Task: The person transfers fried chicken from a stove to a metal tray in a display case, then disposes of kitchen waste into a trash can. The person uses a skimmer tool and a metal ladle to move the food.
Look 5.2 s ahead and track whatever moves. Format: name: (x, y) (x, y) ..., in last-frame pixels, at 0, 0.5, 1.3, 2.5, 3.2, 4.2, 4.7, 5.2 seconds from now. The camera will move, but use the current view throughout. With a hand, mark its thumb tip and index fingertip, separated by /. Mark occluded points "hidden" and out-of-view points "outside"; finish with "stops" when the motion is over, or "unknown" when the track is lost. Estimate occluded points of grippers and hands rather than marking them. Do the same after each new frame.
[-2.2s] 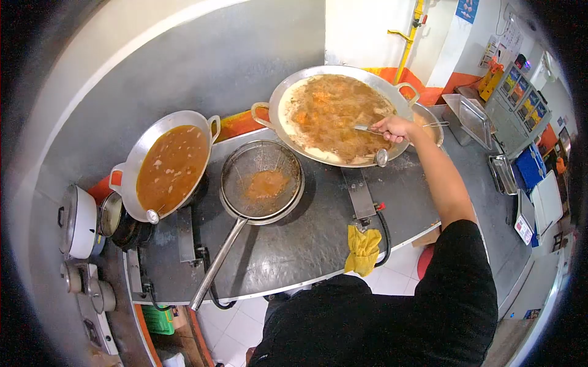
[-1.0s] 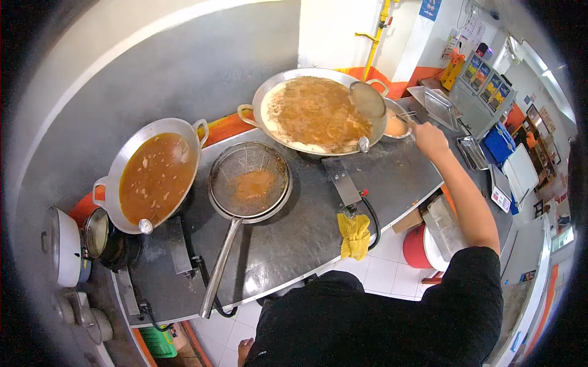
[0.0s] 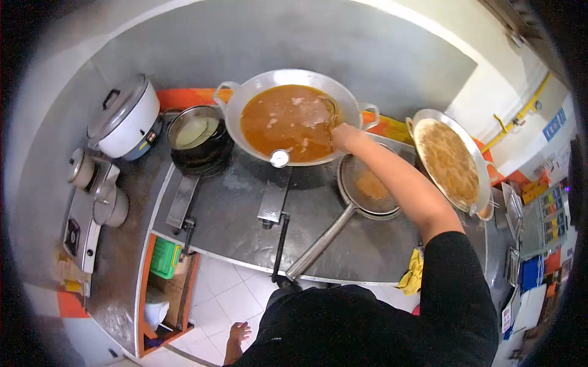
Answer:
small wire mesh skimmer: (323, 114) (254, 120) (352, 96) (281, 106) (412, 260) hidden hidden hidden
left hand: (247, 323)/(244, 324) (252, 250)/(256, 250) (262, 224)/(270, 227) (259, 237)/(261, 241) (342, 325)/(339, 325) outside unknown
right hand: (340, 140)/(340, 141) (304, 143)/(297, 138) (381, 133)/(378, 125) (325, 161)/(323, 148) (364, 317)/(382, 293) unknown

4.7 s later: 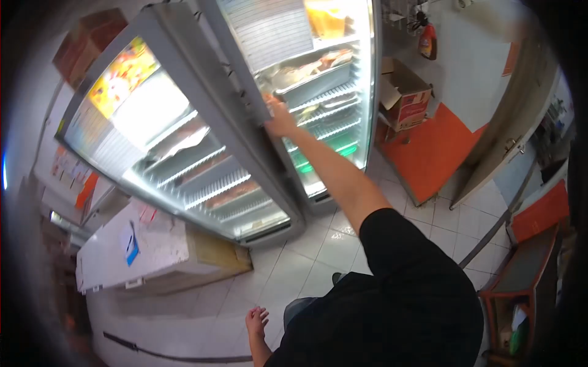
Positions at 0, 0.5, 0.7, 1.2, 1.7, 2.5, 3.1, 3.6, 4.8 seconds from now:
glass fridge door: (312, 87) (341, 60) (354, 49) (447, 111) (444, 110) (430, 116) stops
plastic-wrapped tray of raw chicken: hidden hidden hidden hidden hidden (342, 134) (351, 140) (368, 155) (273, 349)

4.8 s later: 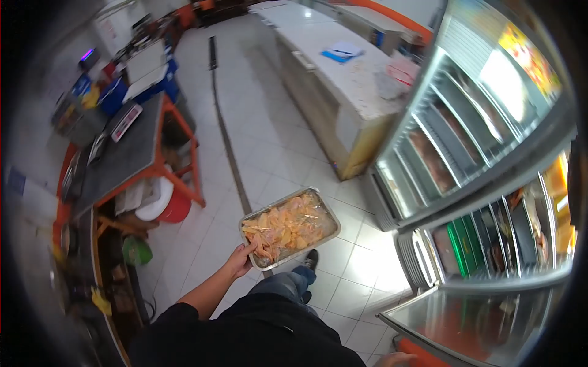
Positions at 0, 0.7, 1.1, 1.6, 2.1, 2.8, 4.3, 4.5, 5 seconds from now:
plastic-wrapped tray of raw chicken: (289, 228) (146, 174) (142, 160) stops
translucent plastic lid: hidden (128, 200) (128, 200) (138, 197) (117, 222) (116, 175) stops
deep metal pan of flour: hidden (128, 202) (128, 202) (128, 202) (128, 202) (143, 206) (90, 233) stops
clear plastic bag: hidden hidden hidden hidden hidden hidden (86, 210) (76, 210) (65, 216)
left hand: (256, 243)/(261, 242) (137, 186)/(140, 188) (127, 180)/(132, 182) (125, 212)/(128, 215) (119, 255)/(127, 255) (142, 209)/(145, 213) (90, 246)/(92, 248) (86, 244)/(88, 245) (79, 232)/(78, 233)
right hand: (414, 354)/(414, 351) (225, 228)/(228, 231) (168, 203)/(171, 204) (143, 199)/(146, 198) (129, 215)/(132, 216) (142, 203)/(149, 208) (91, 217)/(94, 218) (78, 210)/(78, 207) (61, 211)/(62, 210)

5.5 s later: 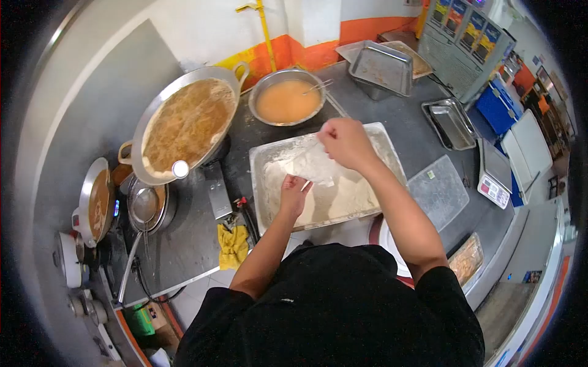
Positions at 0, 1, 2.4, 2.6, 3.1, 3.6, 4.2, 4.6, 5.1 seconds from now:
clear plastic bag: (312, 163) (351, 164) (364, 237) (338, 211) (314, 207) (317, 207) (317, 210) (322, 212) (322, 212)
left hand: (303, 177)/(298, 178) (343, 162)/(344, 144) (290, 351)/(287, 351) (298, 358)/(295, 358) outside (349, 366)/outside (342, 366)/outside (344, 364)/(344, 366) outside
right hand: (325, 135)/(330, 141) (371, 150)/(373, 149) (380, 258)/(382, 259) (351, 221)/(354, 221) (307, 222)/(311, 212) (318, 224)/(320, 218) (321, 222)/(320, 217) (336, 203)/(340, 195) (327, 190)/(332, 186)

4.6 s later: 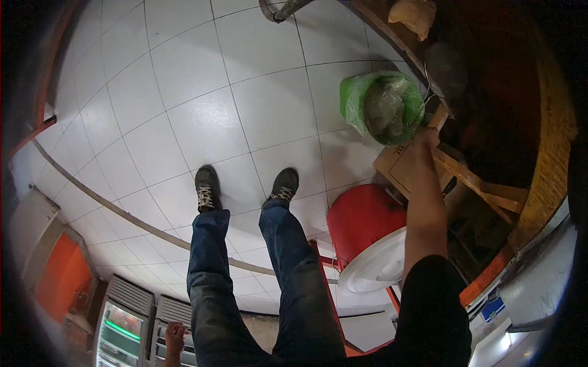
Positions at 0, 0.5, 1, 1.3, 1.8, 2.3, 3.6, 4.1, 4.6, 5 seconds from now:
clear plastic bag: (386, 108) (386, 108) (380, 108) (276, 170) hidden hidden hidden hidden hidden hidden
small green waste bin with liner: (384, 107) (384, 107) (377, 106) (264, 162) hidden hidden hidden hidden hidden hidden
left hand: (183, 327)/(181, 326) (184, 335)/(183, 333) (187, 344)/(183, 339) (184, 358)/(183, 355) unknown
right hand: (412, 130)/(424, 132) (430, 109)/(436, 116) (364, 117)/(357, 111) (290, 217)/(289, 213) unknown

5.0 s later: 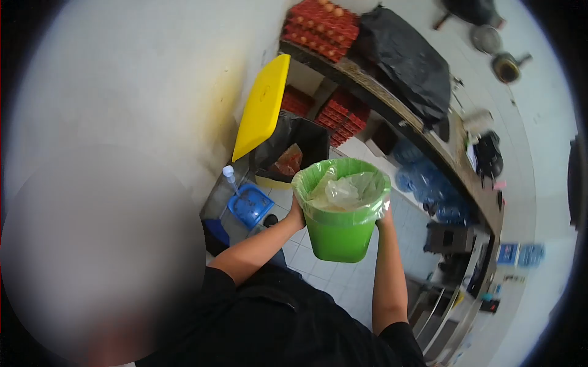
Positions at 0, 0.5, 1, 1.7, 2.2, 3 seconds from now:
small green waste bin with liner: (341, 207) (318, 151) (318, 147) (338, 149) (354, 200) (192, 348)
left hand: (297, 183)/(319, 183) (289, 163)/(312, 154) (301, 167)/(322, 159) (319, 170)/(326, 167) (348, 229)/(323, 221) outside
right hand: (379, 189)/(370, 184) (302, 119)/(305, 134) (298, 125)/(302, 136) (333, 120)/(330, 128) (381, 160)/(379, 167) (182, 326)/(180, 321)

